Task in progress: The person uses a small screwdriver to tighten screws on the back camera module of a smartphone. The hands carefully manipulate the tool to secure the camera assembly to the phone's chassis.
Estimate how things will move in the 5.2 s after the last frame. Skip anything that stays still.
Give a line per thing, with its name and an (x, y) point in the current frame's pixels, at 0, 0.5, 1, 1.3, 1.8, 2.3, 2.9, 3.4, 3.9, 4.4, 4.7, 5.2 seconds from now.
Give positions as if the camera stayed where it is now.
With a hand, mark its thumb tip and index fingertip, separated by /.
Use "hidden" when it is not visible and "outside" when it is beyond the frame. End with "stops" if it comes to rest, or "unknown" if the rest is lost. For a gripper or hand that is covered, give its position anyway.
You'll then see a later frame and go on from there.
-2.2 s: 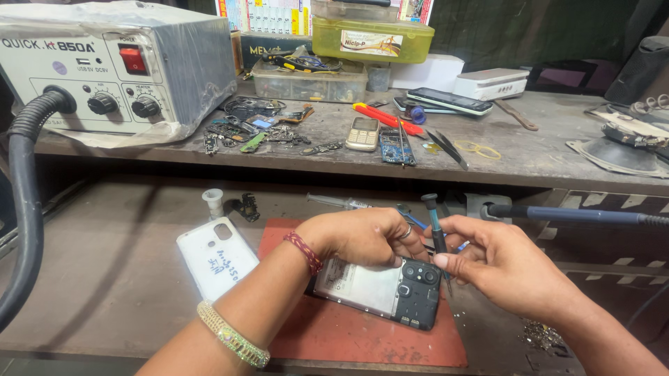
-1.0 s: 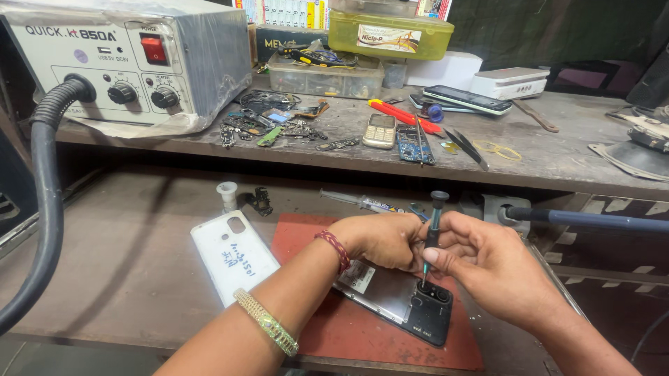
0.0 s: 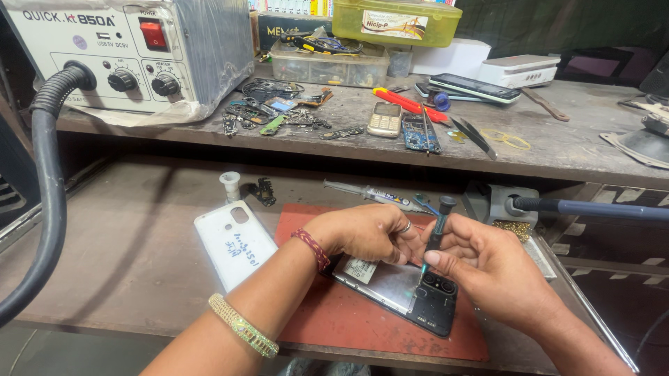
small black and teal screwdriver: (434, 241) (461, 252) (460, 269) (460, 271) (454, 270) (457, 275) (465, 275) (462, 269) (457, 266) (474, 273) (465, 272) (460, 266)
left hand: (396, 263)/(419, 259) (422, 312)/(443, 275) (422, 315)/(441, 284) (421, 316)/(442, 283) (463, 252)/(495, 235) (486, 267)/(467, 245) (476, 287)/(449, 271) (487, 297)/(444, 264) (477, 287)/(439, 256) (474, 263)/(484, 251) (491, 281)/(492, 266) (493, 282)/(445, 263)
right hand: (426, 255)/(423, 246) (455, 269)/(447, 258) (456, 289)/(443, 269) (456, 290)/(447, 276) (449, 289)/(440, 278) (447, 298)/(441, 273) (454, 297)/(453, 288) (457, 292)/(447, 289) (463, 300)/(450, 290) (460, 295)/(448, 282) (453, 293)/(442, 281) (447, 292)/(446, 286)

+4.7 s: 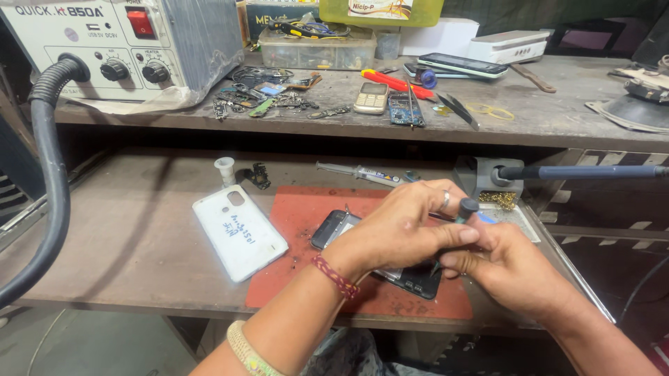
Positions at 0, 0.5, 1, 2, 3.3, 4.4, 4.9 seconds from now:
left hand: (475, 237)/(476, 224) (477, 238)/(432, 225) (458, 233)/(458, 219) (467, 213)/(477, 195) (464, 222)/(482, 207) (457, 228)/(461, 210) (472, 228)/(454, 209)
right hand: (444, 256)/(434, 246) (438, 256)/(438, 251) (453, 262)/(437, 255) (447, 260)/(437, 245) (448, 251)/(433, 233) (446, 255)/(430, 243) (441, 258)/(434, 249)

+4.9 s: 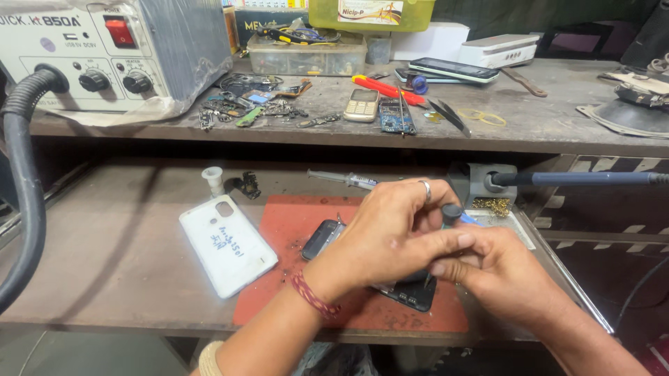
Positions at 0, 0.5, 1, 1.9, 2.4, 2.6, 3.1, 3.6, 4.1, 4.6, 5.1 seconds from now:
small black and teal screwdriver: (440, 244) (435, 240) (431, 240) (437, 240) (433, 248) (432, 244) (427, 237) (445, 241) (452, 224) (459, 227) (449, 233)
left hand: (463, 240)/(444, 220) (445, 237)/(434, 218) (456, 238)/(442, 216) (459, 249)/(444, 213) (439, 250)/(424, 250) (442, 253)/(413, 242) (454, 243)/(399, 239) (418, 236)/(416, 222) (403, 290)/(422, 246) (405, 288)/(417, 242) (406, 271)/(418, 229)
right hand: (433, 268)/(426, 259) (438, 267)/(419, 257) (428, 265)/(417, 257) (428, 269)/(444, 270) (438, 265)/(422, 266) (436, 258)/(430, 270) (424, 265)/(427, 268) (445, 253)/(428, 237) (454, 241)/(441, 225) (462, 247)/(448, 228) (444, 252)/(433, 229)

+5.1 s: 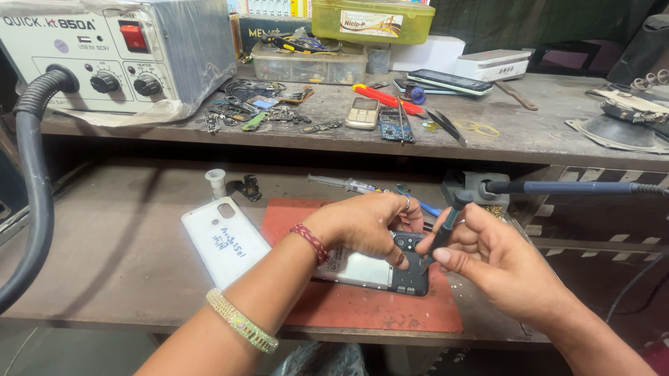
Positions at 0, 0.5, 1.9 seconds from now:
left hand: (402, 271)/(414, 232) (401, 274)/(417, 250) (439, 234)/(426, 219)
right hand: (439, 253)/(429, 231) (434, 261)/(420, 230) (434, 263)/(421, 248)

